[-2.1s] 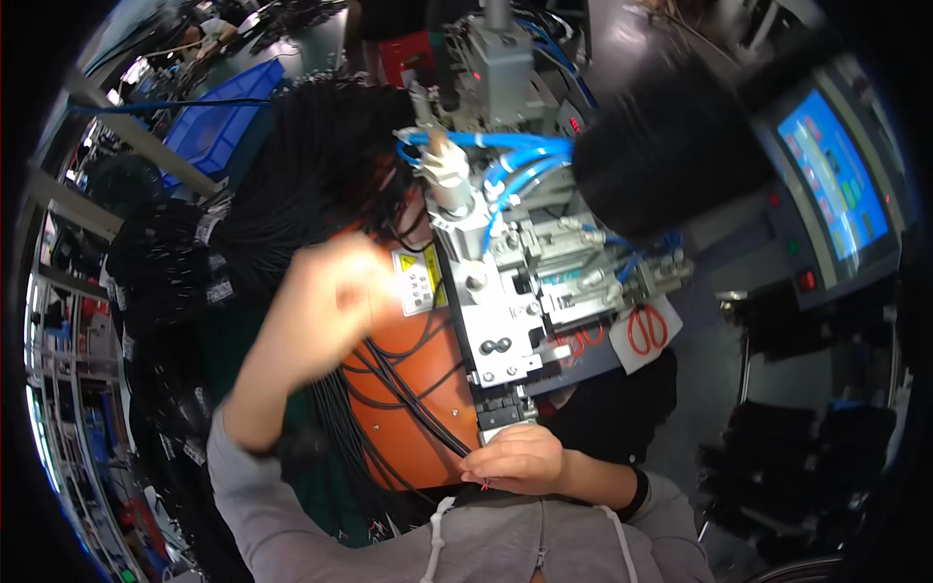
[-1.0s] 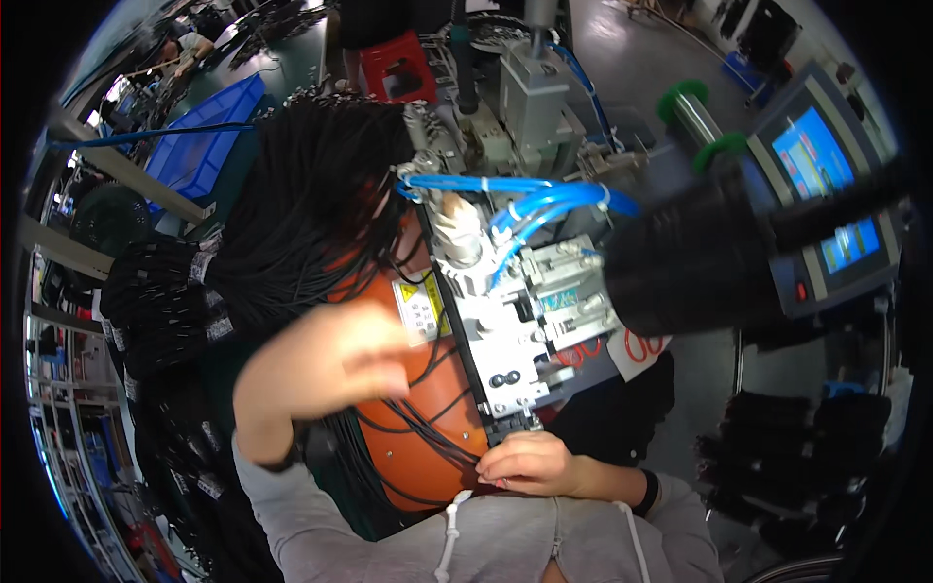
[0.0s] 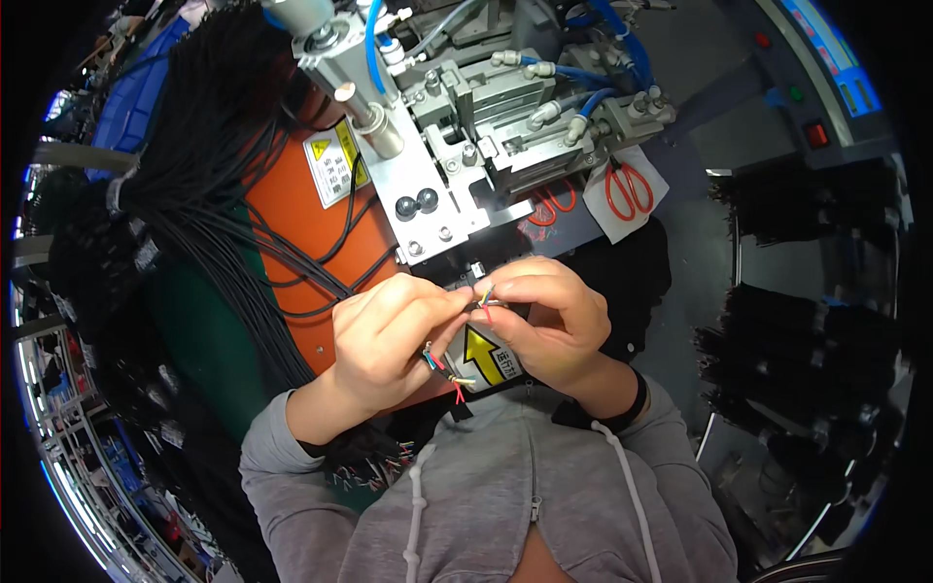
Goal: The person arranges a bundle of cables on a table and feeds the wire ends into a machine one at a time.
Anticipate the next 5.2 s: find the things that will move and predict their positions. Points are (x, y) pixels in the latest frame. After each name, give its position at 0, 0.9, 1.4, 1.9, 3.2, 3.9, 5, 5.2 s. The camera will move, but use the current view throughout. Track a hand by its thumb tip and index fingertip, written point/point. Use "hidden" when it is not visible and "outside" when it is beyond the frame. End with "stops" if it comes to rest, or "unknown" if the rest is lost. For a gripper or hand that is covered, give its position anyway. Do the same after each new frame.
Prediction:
small bunch of black cables: (309, 271) (325, 284) (328, 285) (324, 290) (315, 287) (314, 271) (327, 290) (327, 292)
left hand: (466, 313)/(459, 295) (464, 322)/(469, 305) (466, 326)/(479, 309) (455, 307)/(475, 278) (432, 314)/(440, 287) (460, 306)/(457, 286) (457, 314)/(480, 281) (454, 311)/(474, 280)
right hand: (476, 307)/(492, 285) (505, 307)/(516, 295) (508, 311)/(516, 306) (498, 267)/(503, 265) (471, 332)/(452, 320) (475, 308)/(492, 283) (498, 267)/(507, 267) (497, 269)/(502, 269)

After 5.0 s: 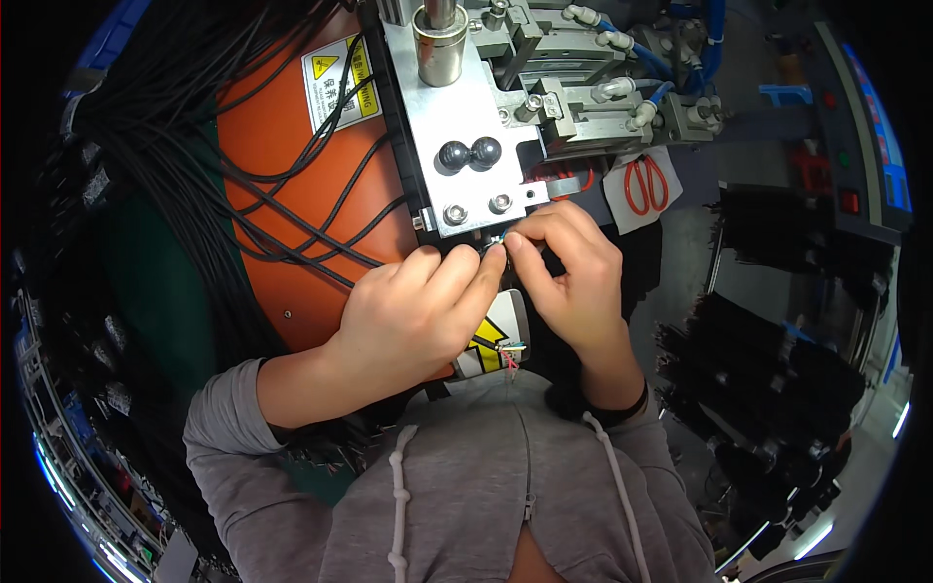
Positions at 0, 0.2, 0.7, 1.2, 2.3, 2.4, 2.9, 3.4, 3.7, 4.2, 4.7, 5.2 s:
small bunch of black cables: (306, 242) (305, 244) (298, 243) (324, 232) (314, 251) (313, 255) (308, 261) (305, 257) (320, 261) (174, 354) hidden hidden
left hand: (463, 289)/(497, 256) (458, 286)/(490, 253) (451, 285)/(466, 255) (465, 290)/(482, 265) (469, 305)/(486, 284) (468, 305)/(488, 278) (463, 286)/(477, 256) (466, 278)/(473, 261) (435, 285)/(448, 255) outside unknown
right hand: (516, 242)/(527, 244) (513, 243)/(520, 244) (504, 232)/(512, 235) (506, 321)/(524, 295) (521, 274)/(530, 268) (519, 257)/(527, 254) (514, 239)/(520, 242) (512, 234)/(519, 230) (533, 231)/(537, 229) (554, 242)/(558, 237) (522, 263)/(522, 264) (433, 358)/(420, 367)

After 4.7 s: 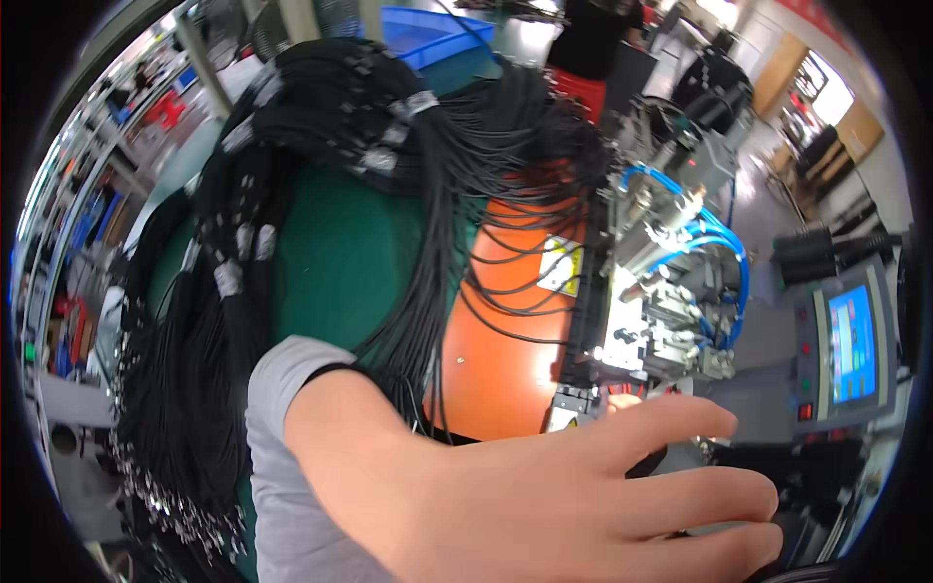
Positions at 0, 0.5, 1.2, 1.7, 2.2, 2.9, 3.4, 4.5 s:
taped bundle of black cables: (440, 146) (440, 146) (394, 161) (383, 201) (394, 226) (445, 240) (437, 283) (456, 290)
left hand: outside (410, 61)/(409, 42) (291, 99)/(265, 121) (339, 184)/(318, 160) (433, 309)/(425, 305) (473, 263)/(479, 277) (576, 419)/(614, 400) (582, 414)/(595, 398)
right hand: (601, 408)/(605, 405) (523, 440)/(524, 436) unknown

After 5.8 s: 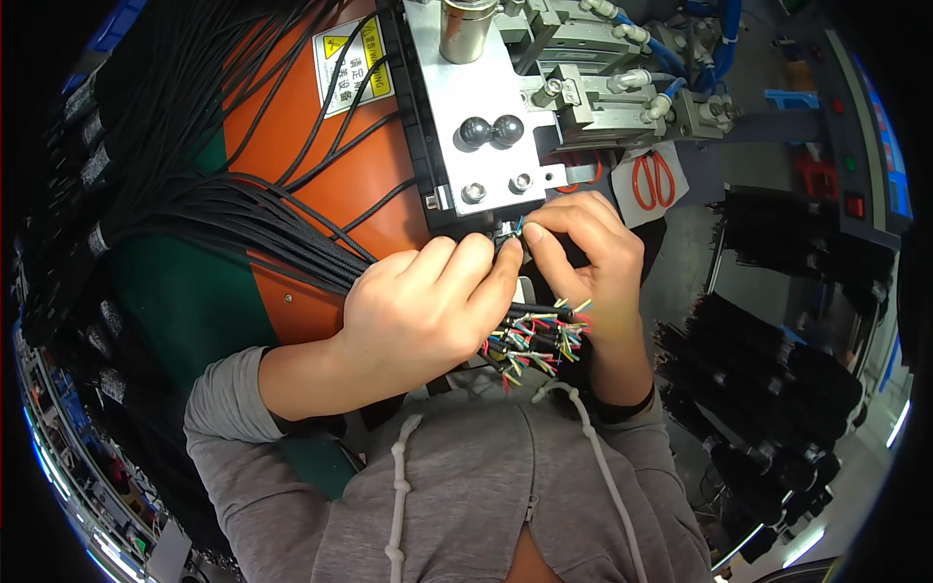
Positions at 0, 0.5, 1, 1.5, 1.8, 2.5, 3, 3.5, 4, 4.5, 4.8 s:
left hand: (468, 280)/(506, 247) (468, 274)/(488, 238) (463, 260)/(477, 237) (472, 289)/(482, 258) (494, 286)/(511, 254) (476, 285)/(480, 266) (469, 297)/(510, 254) (461, 284)/(500, 236) (464, 264)/(478, 235) (453, 273)/(458, 249) (480, 310)/(483, 274)
right hand: (531, 226)/(540, 230) (521, 227)/(529, 228) (515, 219)/(526, 216) (542, 326)/(552, 313) (535, 281)/(560, 243) (524, 260)/(551, 245) (532, 240)/(540, 241) (519, 225)/(528, 225) (514, 217)/(527, 218) (513, 286)/(525, 269) (508, 320)/(514, 292)

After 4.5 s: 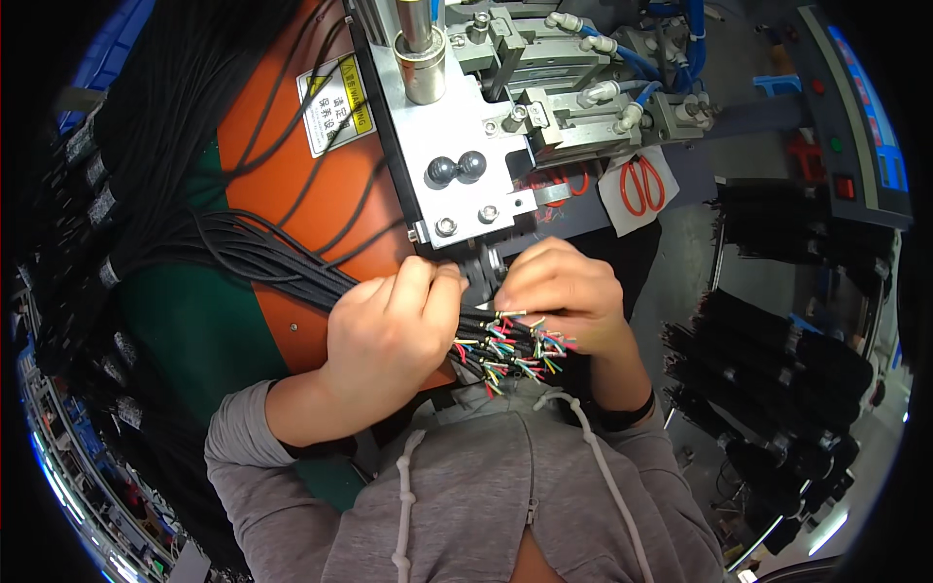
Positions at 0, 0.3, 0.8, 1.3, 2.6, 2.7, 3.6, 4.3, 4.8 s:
left hand: (446, 295)/(449, 273) (472, 329)/(472, 295) (484, 324)/(481, 290) (472, 308)/(469, 300) (458, 291)/(481, 255) (458, 288)/(478, 256) (480, 324)/(480, 287) (474, 312)/(472, 292) (466, 313)/(485, 282)
right hand: (503, 304)/(514, 287) (499, 337)/(502, 311) (498, 320)/(513, 288) (496, 299)/(521, 284) (500, 250)/(508, 248) (505, 238)/(513, 236) (520, 312)/(521, 287) (488, 290)/(508, 274) (518, 292)/(532, 283)

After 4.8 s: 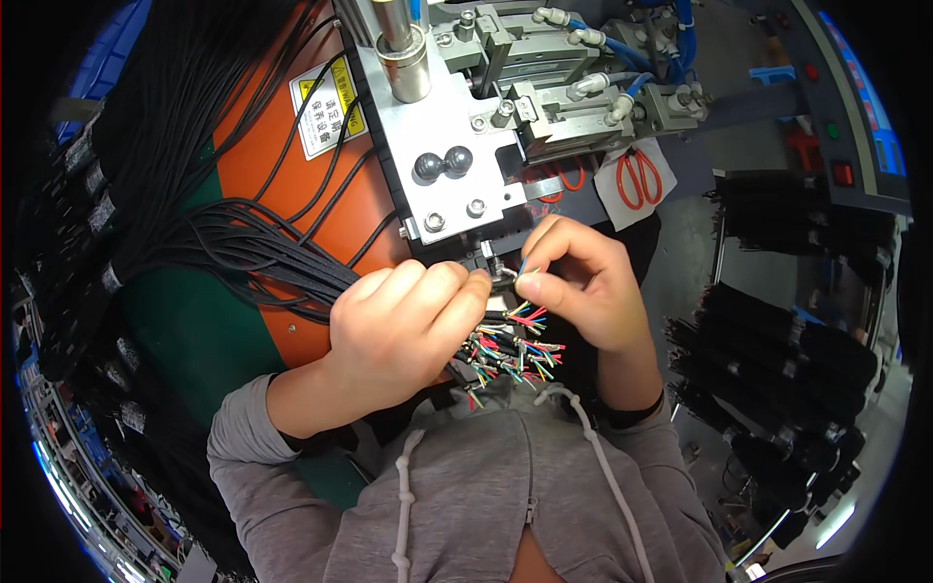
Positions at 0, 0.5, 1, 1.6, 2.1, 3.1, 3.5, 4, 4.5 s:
left hand: (462, 311)/(480, 280) (457, 302)/(476, 260) (454, 284)/(468, 256) (479, 314)/(479, 279) (477, 307)/(479, 280) (458, 303)/(486, 257) (454, 298)/(474, 255) (443, 296)/(449, 268) (478, 309)/(480, 278)
right hand: (514, 288)/(528, 279) (504, 250)/(513, 250) (498, 240)/(509, 243) (500, 301)/(520, 280) (481, 302)/(512, 273) (505, 241)/(512, 241) (502, 244)/(511, 244) (490, 243)/(501, 239) (505, 310)/(512, 289)

